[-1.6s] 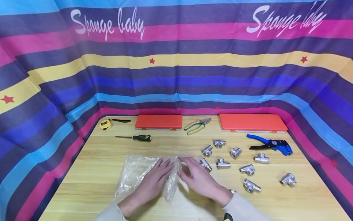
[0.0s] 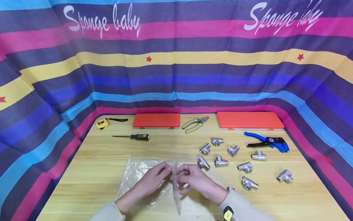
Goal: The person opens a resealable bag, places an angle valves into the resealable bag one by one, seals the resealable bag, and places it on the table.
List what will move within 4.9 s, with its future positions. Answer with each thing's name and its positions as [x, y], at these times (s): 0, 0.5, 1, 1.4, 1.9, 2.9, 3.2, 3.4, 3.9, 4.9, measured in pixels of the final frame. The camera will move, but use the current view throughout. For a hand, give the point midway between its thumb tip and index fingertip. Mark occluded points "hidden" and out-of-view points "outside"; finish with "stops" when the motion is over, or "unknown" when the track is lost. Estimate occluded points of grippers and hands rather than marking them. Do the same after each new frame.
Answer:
clear resealable plastic bag: [148, 180] [148, 180] [149, 180] [148, 179] [152, 184] [149, 181] [146, 179] [146, 174] [147, 172] [153, 170]
left hand: [171, 174] [173, 178] [172, 176] [174, 175] [170, 175] [167, 167] [163, 166] [166, 165] [165, 170] [164, 169]
right hand: [173, 180] [173, 183] [173, 179] [172, 179] [175, 175] [179, 172] [174, 176] [171, 186] [176, 181] [173, 176]

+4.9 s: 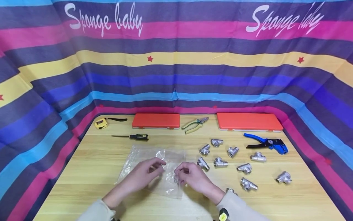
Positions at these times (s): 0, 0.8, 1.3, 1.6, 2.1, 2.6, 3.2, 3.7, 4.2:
silver angle valve: [221, 163] [221, 163] [221, 163] [221, 163] [221, 163] [221, 163] [221, 162] [212, 157] [185, 167]
left hand: [164, 169] [151, 176] [149, 176] [152, 174] [167, 170] [161, 167] [161, 168] [162, 168] [165, 169]
right hand: [173, 176] [176, 173] [177, 170] [178, 172] [173, 172] [214, 157] [226, 165] [216, 161] [187, 171]

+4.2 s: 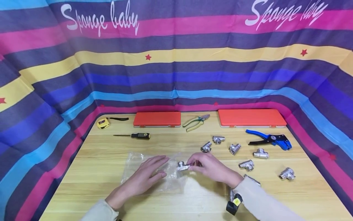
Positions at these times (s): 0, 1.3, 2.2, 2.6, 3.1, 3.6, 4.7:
silver angle valve: [183, 166] [163, 177] stops
silver angle valve: hidden [202, 160] [181, 164] [170, 169] stops
right hand: [187, 169] [207, 168] [187, 166] [176, 170] [210, 156] [266, 153] [263, 157]

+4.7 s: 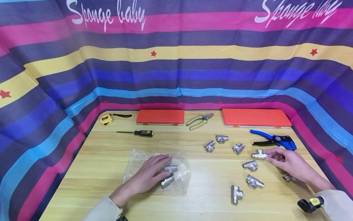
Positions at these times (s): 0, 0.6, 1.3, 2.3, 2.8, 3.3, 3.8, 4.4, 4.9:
silver angle valve: [259, 155] [222, 150] [181, 166] [173, 170] [173, 170] [173, 170] [173, 170] [173, 170] hidden
silver angle valve: [250, 165] [250, 165] [250, 165] [250, 165] [250, 165] [252, 166] [238, 162] [193, 168] [177, 179]
right hand: [267, 158] [228, 153] [186, 169] [230, 153] [260, 163] [257, 167] [242, 164] [196, 169] [178, 174]

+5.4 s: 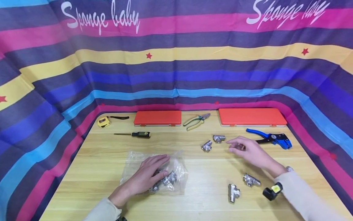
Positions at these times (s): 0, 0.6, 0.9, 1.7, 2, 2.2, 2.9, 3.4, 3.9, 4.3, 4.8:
silver angle valve: [235, 148] [235, 148] [233, 150] [215, 152] [188, 163] [176, 168] [169, 172] [169, 172] [169, 172] [169, 172] hidden
silver angle valve: [219, 139] [219, 139] [219, 139] [219, 139] [219, 139] [219, 139] [219, 139] [219, 139] [224, 141] [210, 151] [176, 170]
right hand: [228, 148] [243, 150] [239, 155] [220, 157] [193, 169] [181, 174] [209, 151] [225, 140] [231, 143] [217, 154] [183, 171]

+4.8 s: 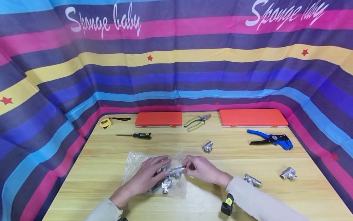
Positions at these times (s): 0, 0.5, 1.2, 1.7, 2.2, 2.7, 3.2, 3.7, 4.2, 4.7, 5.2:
silver angle valve: [177, 171] [171, 172] [170, 173] [170, 173] [170, 173] hidden hidden hidden hidden hidden hidden
silver angle valve: [207, 147] [207, 147] [207, 147] [208, 150] [186, 168] [170, 171] [170, 171] [170, 171] [170, 171] [170, 171] hidden
silver angle valve: [252, 180] [252, 180] [252, 180] [252, 180] [252, 180] [252, 180] [252, 180] [251, 181] [248, 175] [205, 166] [175, 171]
right hand: [184, 171] [176, 172] [213, 143] [213, 151] [192, 171] [176, 174] [219, 165] [252, 176] [254, 178] [209, 171] [179, 173]

